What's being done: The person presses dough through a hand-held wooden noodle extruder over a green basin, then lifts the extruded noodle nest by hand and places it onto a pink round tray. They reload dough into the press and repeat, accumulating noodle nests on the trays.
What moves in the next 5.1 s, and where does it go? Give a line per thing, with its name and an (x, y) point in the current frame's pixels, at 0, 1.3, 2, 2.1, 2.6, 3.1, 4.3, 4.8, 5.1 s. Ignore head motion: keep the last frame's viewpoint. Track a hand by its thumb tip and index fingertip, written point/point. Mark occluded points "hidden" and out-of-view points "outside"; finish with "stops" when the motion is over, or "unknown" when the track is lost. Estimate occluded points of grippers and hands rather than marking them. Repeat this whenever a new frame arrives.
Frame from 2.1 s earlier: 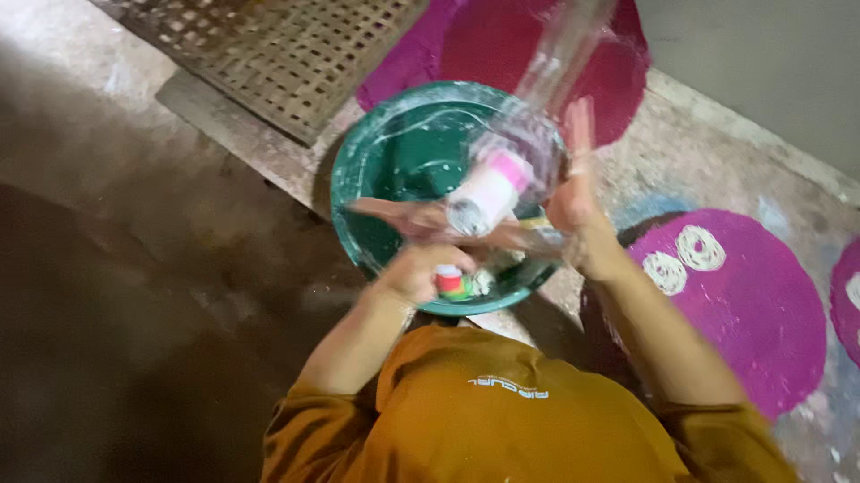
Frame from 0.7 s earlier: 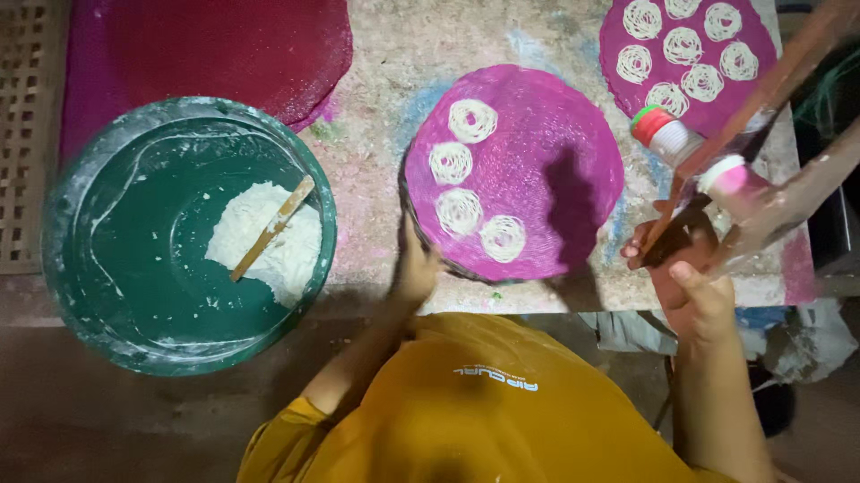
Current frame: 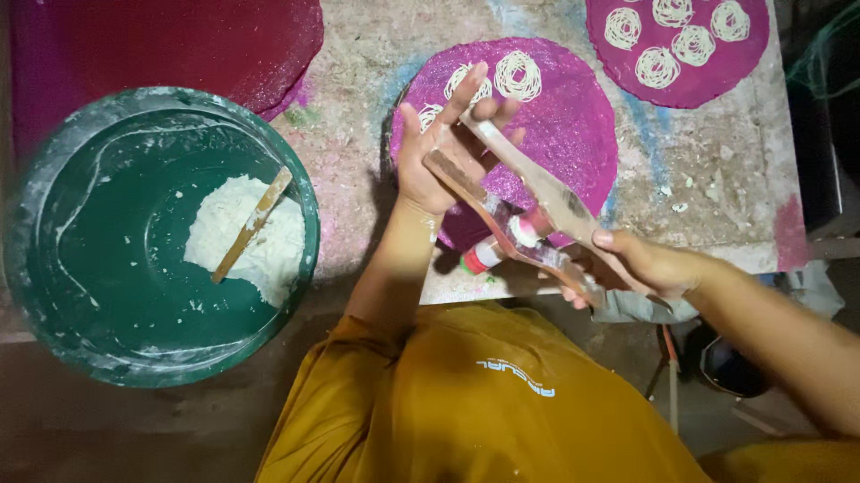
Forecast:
wooden noodle press: (535, 221) (523, 165) (554, 143) (539, 144) (499, 130) (504, 129) (550, 106) (553, 99) (561, 78)
left hand: (398, 109)/(477, 80) (415, 85)/(439, 86) (468, 184)/(455, 136) (449, 136)/(456, 111) (385, 54)/(415, 77) (390, 53)/(419, 76) (462, 36)/(486, 43) (454, 10)/(481, 42) outside/(488, 24)
right hand: (590, 232)/(559, 271) (560, 188)/(579, 226) (595, 174)/(586, 210) (587, 179)/(574, 217) (538, 144)/(549, 176) (541, 141)/(553, 179) (597, 126)/(592, 176) (590, 108)/(595, 145) (598, 96)/(601, 117)

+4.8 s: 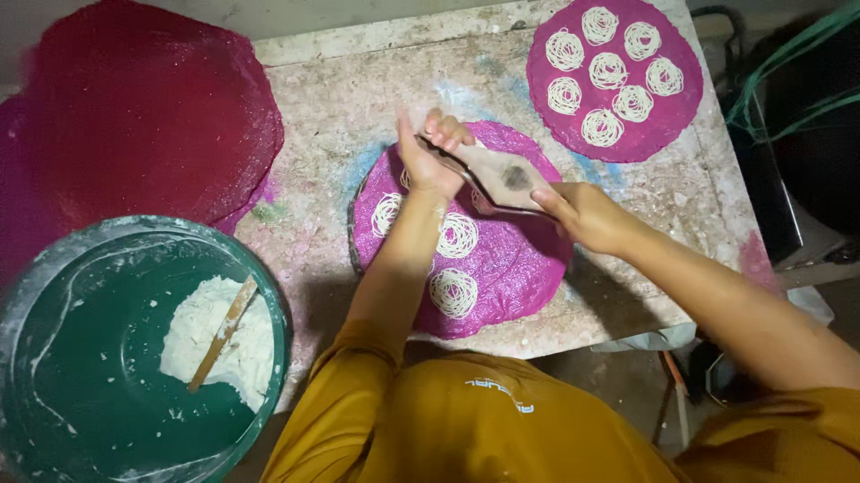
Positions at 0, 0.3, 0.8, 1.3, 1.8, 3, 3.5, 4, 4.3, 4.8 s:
wooden noodle press: (503, 180) (507, 162) (523, 162) (558, 133) (413, 370) (99, 348) (2, 419) (33, 457) (26, 471) (47, 455)
flat wooden spatula: (223, 334) (223, 334) (223, 334) (223, 334) (223, 334) (223, 334) (223, 334) (206, 319) (200, 321) (187, 324)
left hand: (401, 109)/(429, 135) (403, 92)/(432, 120) (435, 94)/(465, 105) (479, 163)/(474, 132) (424, 435)/(459, 411) (147, 383)/(150, 366) (47, 403)/outside (57, 432)/outside (48, 435)/outside (69, 423)/outside
right hand: (536, 190)/(549, 216) (541, 179)/(550, 191) (563, 178)/(579, 205) (589, 160)/(589, 190) (513, 395)/(535, 308) (53, 405)/outside (12, 440)/outside (204, 295)/(186, 287) (207, 316)/(188, 315) (258, 332)/(256, 330)

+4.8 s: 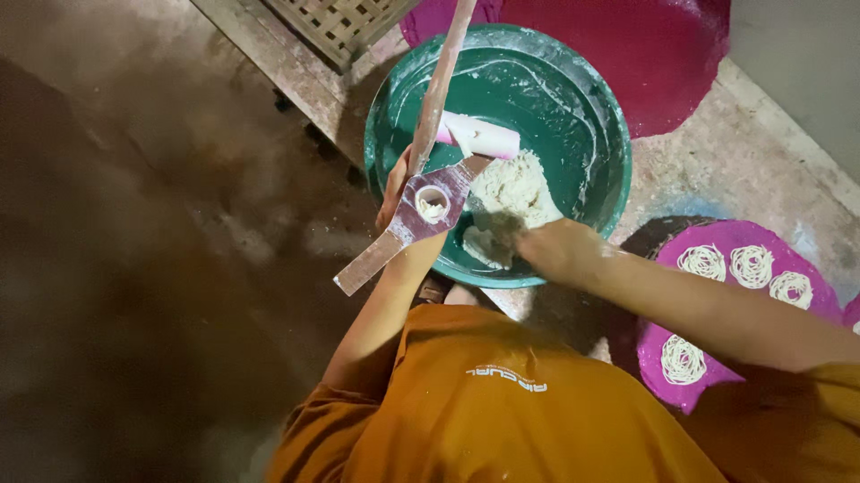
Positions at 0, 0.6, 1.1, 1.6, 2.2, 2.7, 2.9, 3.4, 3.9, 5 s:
wooden noodle press: (433, 188) (503, 195) (487, 170) (478, 132) (495, 196) (465, 161) (378, 86) (663, 304) (752, 425) outside
flat wooden spatula: (530, 202) (552, 200) (516, 174) (521, 185) (514, 186) (508, 187) (527, 194) (468, 227) stops
left hand: (458, 185)/(419, 148) (508, 215)/(499, 152) (501, 194)/(482, 134) (495, 163)/(477, 110) (500, 215)/(510, 166) (464, 171)/(464, 124) (397, 130)/(396, 117) (583, 327)/(616, 271) (755, 476)/(784, 420) (694, 285)/(709, 250)
right hand: (537, 254)/(528, 248) (591, 218)/(588, 200) (596, 235)/(570, 197) (549, 222)/(541, 186) (547, 244)/(542, 230) (556, 219)/(555, 212) (577, 219)/(563, 192) (837, 332)/outside (771, 482)/(842, 474) outside

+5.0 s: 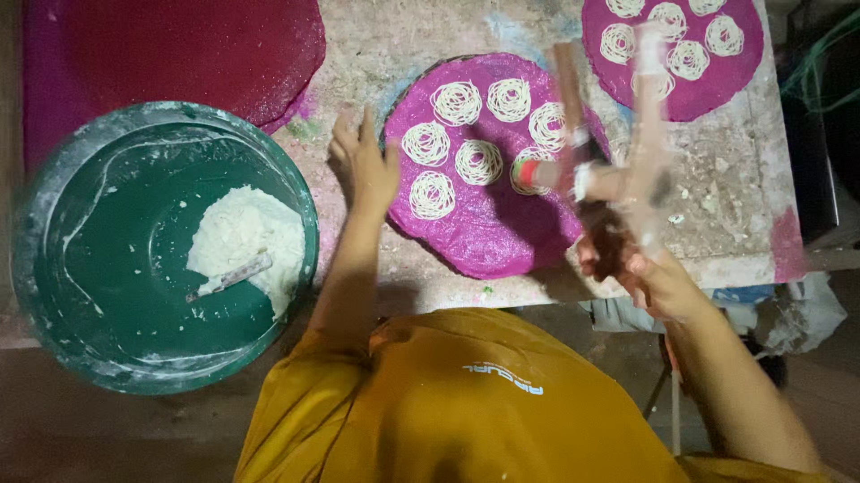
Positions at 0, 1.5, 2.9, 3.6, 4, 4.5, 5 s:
wooden noodle press: (611, 174) (525, 163) (567, 204) (588, 197) (592, 190) (635, 177) (606, 155)
left hand: (414, 143)/(400, 106) (431, 89)/(448, 96) (472, 109)/(494, 135) (486, 104)/(512, 132) (523, 155)/(547, 189) (527, 198)/(529, 155) (515, 58)/(539, 93)
right hand: (635, 258)/(596, 212) (569, 195)/(579, 228) (605, 235)/(607, 270) (624, 226)/(634, 255) (629, 228)/(634, 251) (674, 220)/(657, 253) (639, 181)/(641, 207)

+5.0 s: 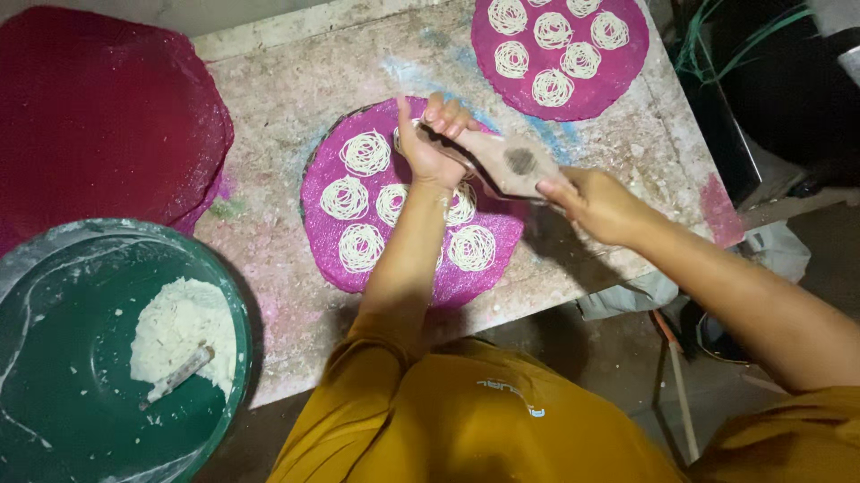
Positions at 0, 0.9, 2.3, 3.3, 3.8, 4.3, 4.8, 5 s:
wooden noodle press: (508, 165) (524, 141) (434, 187) (603, 204) (631, 220) (328, 357) outside (112, 473)
round red mesh mat: (97, 123) (97, 123) (62, 105) (360, 71) (417, 183) (406, 156) stops
left hand: (397, 96)/(428, 122) (428, 86)/(463, 92) (167, 164)/(137, 145) (383, 174)/(407, 134) (436, 271)/(453, 234) (342, 347)/(335, 312) outside/(166, 453) outside/(80, 457)
right hand: (543, 183)/(558, 205) (563, 159)/(580, 183) (446, 260)/(423, 237) (590, 283)/(550, 268) (624, 302)/(587, 289) (417, 349)/(411, 290) (193, 479)/(219, 425) (163, 459)/(183, 406)

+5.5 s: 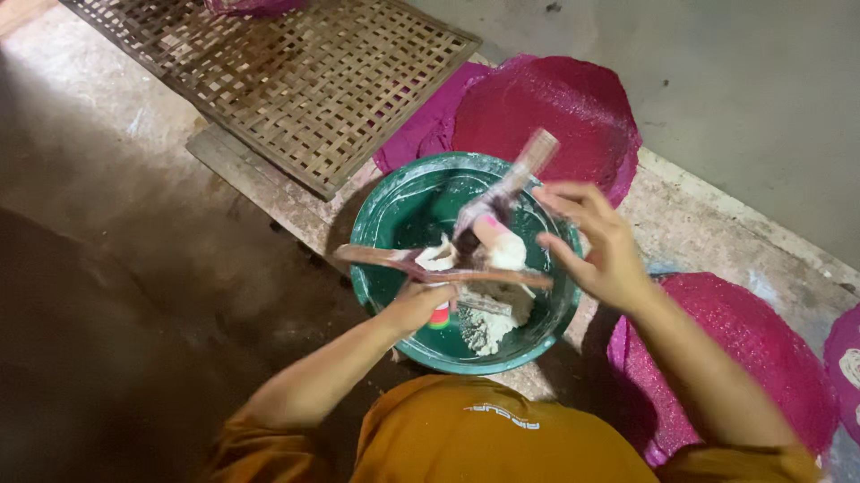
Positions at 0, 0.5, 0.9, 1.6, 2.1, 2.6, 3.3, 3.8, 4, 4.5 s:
wooden noodle press: (464, 248) (442, 235) (421, 244) (400, 281) (403, 277) (407, 261) (462, 269) (465, 254) (445, 255) (440, 251)
flat wooden spatula: (484, 305) hidden hidden hidden (459, 317) (517, 321) (499, 281) (502, 270) (502, 265) (503, 261)
left hand: (460, 290)/(467, 283) (457, 255)/(439, 225) (435, 262)/(407, 226) (420, 277)/(380, 252) (422, 275)/(379, 251) (420, 269)/(384, 233) (471, 292)/(461, 257) (481, 284)/(478, 246) (453, 272)/(457, 237) (448, 262)/(443, 223)
right hand: (534, 241)/(531, 199) (493, 266)/(500, 247) (482, 279)/(471, 257) (447, 281)/(438, 268) (492, 320)/(471, 306) (571, 334)/(538, 315) (529, 293)/(502, 284) (506, 285)/(497, 273) (567, 286)/(551, 272) (575, 294)/(558, 269)

